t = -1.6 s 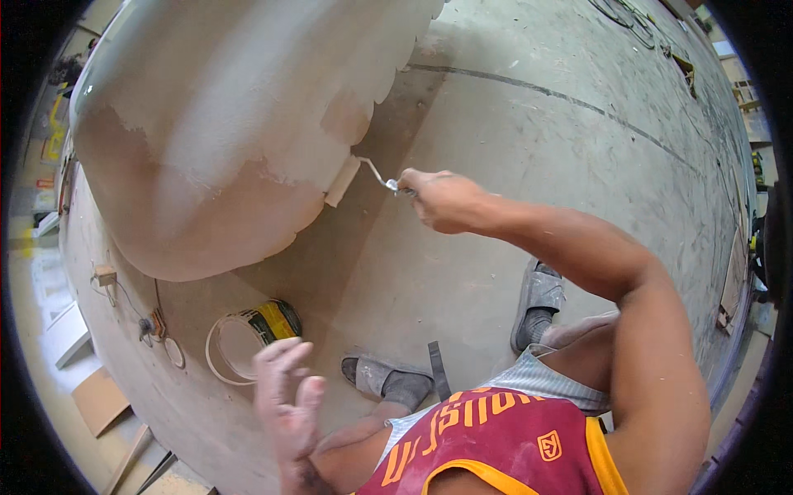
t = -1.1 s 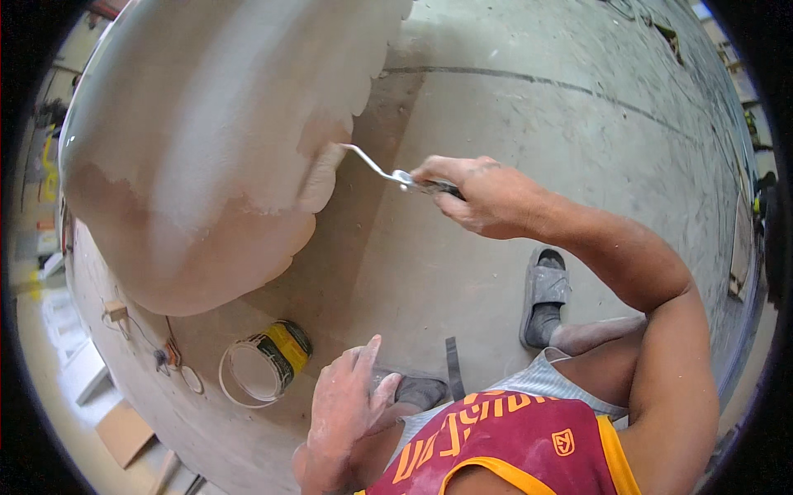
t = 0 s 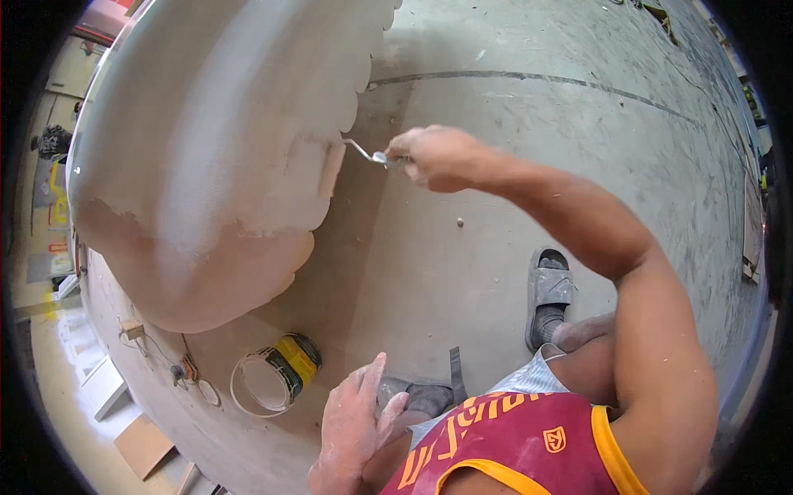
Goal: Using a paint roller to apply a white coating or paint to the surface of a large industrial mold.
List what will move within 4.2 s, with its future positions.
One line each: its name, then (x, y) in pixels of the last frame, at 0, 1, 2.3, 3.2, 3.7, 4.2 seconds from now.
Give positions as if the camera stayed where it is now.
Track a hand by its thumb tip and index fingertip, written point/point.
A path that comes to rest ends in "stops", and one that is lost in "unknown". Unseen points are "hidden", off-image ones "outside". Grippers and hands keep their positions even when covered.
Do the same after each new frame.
small paint roller: (354, 147) (323, 105) (298, 47) (358, 193) (260, 186) (360, 214)
left hand: (405, 399)/(379, 358) (411, 401)/(379, 362) (419, 383)/(387, 344) (422, 366)/(393, 330) (421, 377)/(391, 337) (429, 395)/(397, 353)
right hand: (410, 165)/(395, 156) (401, 112)/(383, 105) (415, 99)/(389, 74) (417, 229)/(424, 224) (326, 236)/(338, 235) (402, 252)/(419, 255)

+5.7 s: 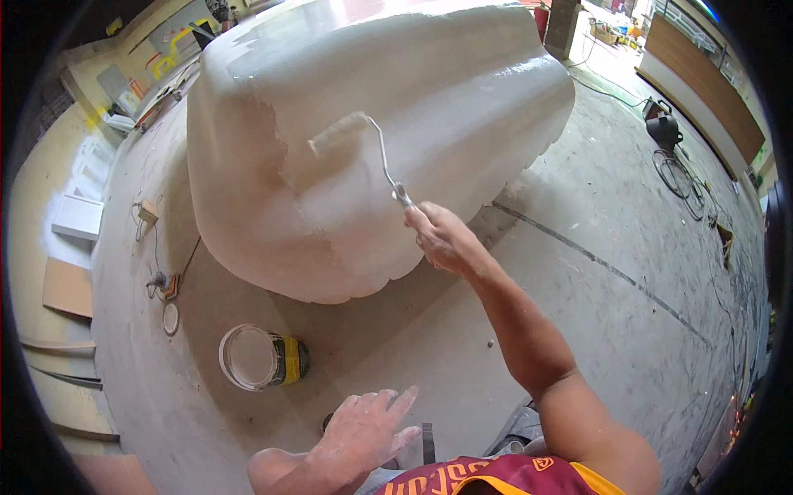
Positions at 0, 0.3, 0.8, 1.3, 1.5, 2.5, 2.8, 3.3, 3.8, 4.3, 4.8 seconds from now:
small paint roller: (382, 148) (417, 192) (423, 152) (372, 78) (402, 172) (320, 87) (255, 42) (316, 86) (287, 35) (386, 114) (367, 245)
left hand: (418, 430)/(409, 391) (418, 427)/(410, 387) (413, 422)/(413, 381) (420, 419)/(419, 378) (410, 420)/(409, 379) (393, 379)/(392, 339) (391, 380)/(390, 342) (367, 379)/(371, 343) (383, 389)/(386, 354) (388, 367)/(392, 350) (416, 410)/(416, 410)
right hand: (411, 211)/(416, 235) (453, 263)/(451, 267) (452, 214)/(452, 224) (403, 140)/(409, 167) (429, 234)/(435, 250) (369, 155)/(363, 129) (276, 50)/(282, 51) (377, 143)/(364, 115) (309, 49)/(309, 51) (423, 207)/(420, 173) (443, 333)/(449, 314)

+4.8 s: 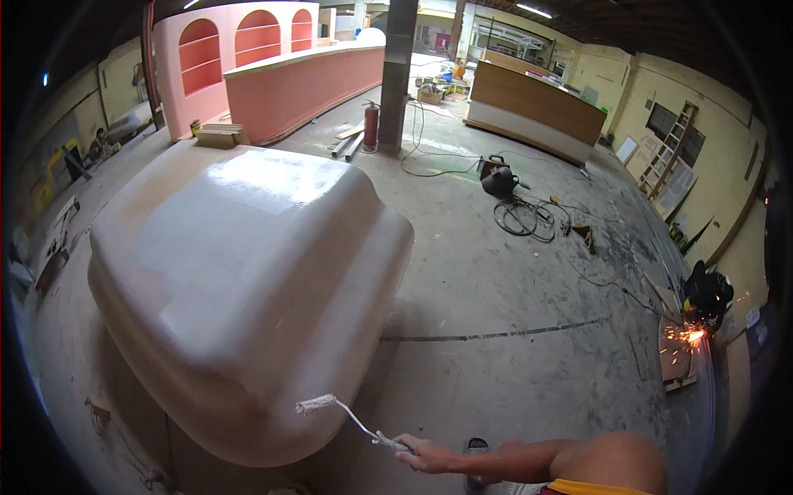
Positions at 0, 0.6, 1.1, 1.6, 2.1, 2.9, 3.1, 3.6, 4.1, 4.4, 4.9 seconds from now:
small paint roller: (349, 415) (331, 318) (236, 259) (239, 269) (247, 238) (344, 365) (288, 396) outside outside outside outside
left hand: (405, 476)/(405, 475) outside outside outside outside outside outside (268, 494)/(263, 489) (284, 480)/(286, 489) (283, 464)/(286, 469) (258, 471)/(257, 479)
right hand: (406, 442)/(403, 430) (373, 370)/(373, 356) (265, 278)/(267, 272) (269, 295)/(273, 291) (274, 266)/(276, 266) (351, 431)/(360, 417) (297, 471)/(308, 460) outside unknown

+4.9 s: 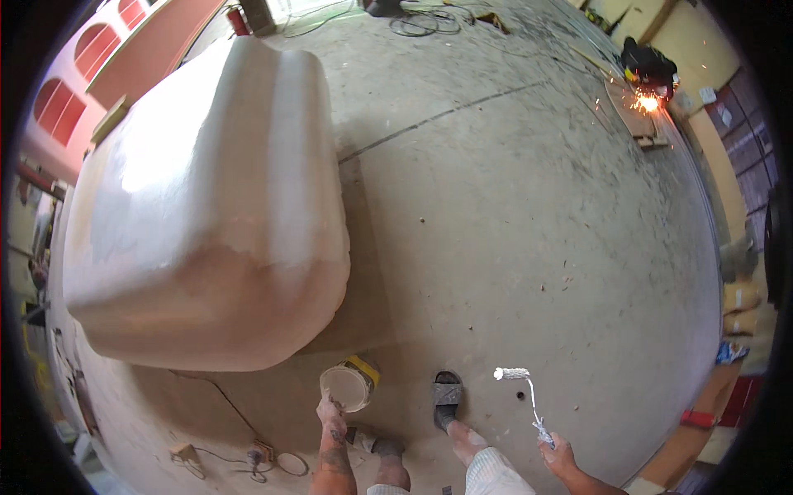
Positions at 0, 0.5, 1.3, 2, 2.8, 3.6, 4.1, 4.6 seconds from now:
small paint roller: (532, 392) (447, 370) (350, 346) (347, 385) hidden hidden hidden hidden
yellow and green paint bucket: (349, 384) (326, 400) (336, 394) stops
left hand: (325, 388)/(332, 397) (337, 393)/(338, 404) (284, 409)/(279, 406) (318, 439)/(297, 433) (319, 447)/(294, 442) (316, 446)/(293, 441) (319, 442)/(294, 436) (321, 439)/(296, 434)
right hand: (540, 444)/(543, 446) (476, 428)/(484, 419) (414, 358)/(400, 349) (356, 375)/(353, 371) (335, 389)/(332, 385) (337, 387)/(336, 383) (339, 389)/(335, 386) (336, 385)/(330, 382)

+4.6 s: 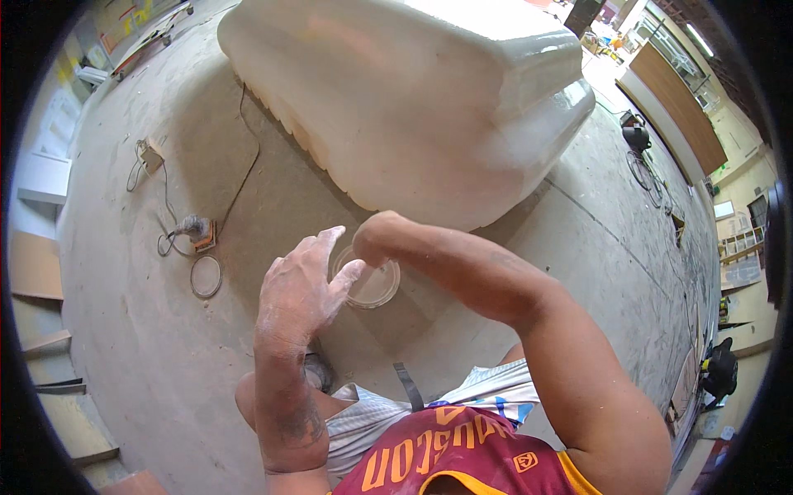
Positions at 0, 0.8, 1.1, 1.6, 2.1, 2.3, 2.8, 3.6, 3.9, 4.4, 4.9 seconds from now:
small paint roller: hidden hidden hidden (383, 259) (401, 296) (407, 280) (517, 154) (509, 119) (514, 87) (521, 63) (513, 172)
left hand: (357, 265)/(332, 231) (354, 273)/(329, 242) (358, 271)/(332, 239) (347, 266)/(321, 232) (328, 264)/(308, 234) (320, 264)/(304, 234) (345, 261)/(327, 229) (340, 271)/(320, 238) (342, 271)/(322, 240) (338, 273)/(319, 241) (330, 281)/(314, 246)
right hand: (386, 269)/(376, 263) (385, 269)/(379, 264) (385, 270)/(379, 263) (419, 254)/(417, 253) (455, 322)/(456, 331) (454, 325)/(450, 329) (513, 227)/(516, 213) (498, 177)/(507, 157) (507, 153)/(513, 132) (520, 124)/(525, 105) (514, 232)/(521, 211)

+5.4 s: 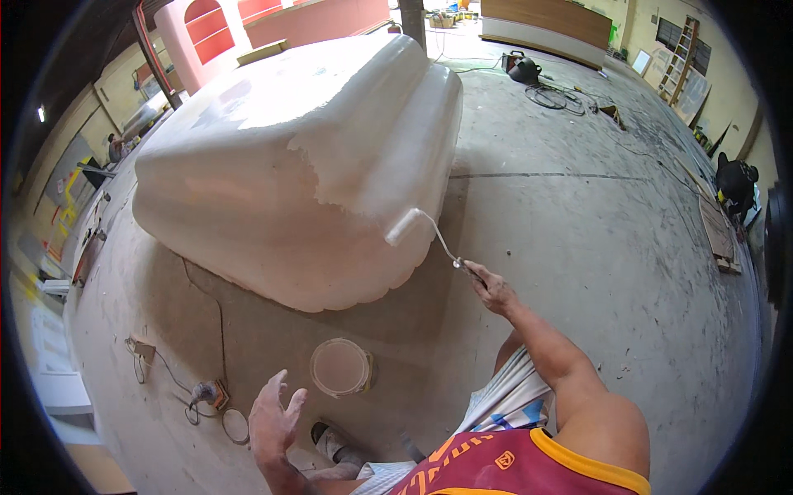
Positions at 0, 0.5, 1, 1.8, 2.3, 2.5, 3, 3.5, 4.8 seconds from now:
small paint roller: (434, 228) (422, 219) (428, 231) (426, 271) (417, 286) (400, 302) (398, 302) (405, 297) (404, 294)
left hand: (304, 394)/(282, 373) (318, 395)/(298, 375) (293, 299)/(275, 268) (283, 257)/(263, 228) unknown
right hand: (470, 276)/(465, 257) (461, 266)/(454, 250) (464, 278)/(457, 260) (412, 317)/(414, 305) (404, 329)/(406, 318) (393, 345)/(400, 331) (392, 344)/(403, 327) (398, 333)/(404, 319) (393, 342)/(401, 326)

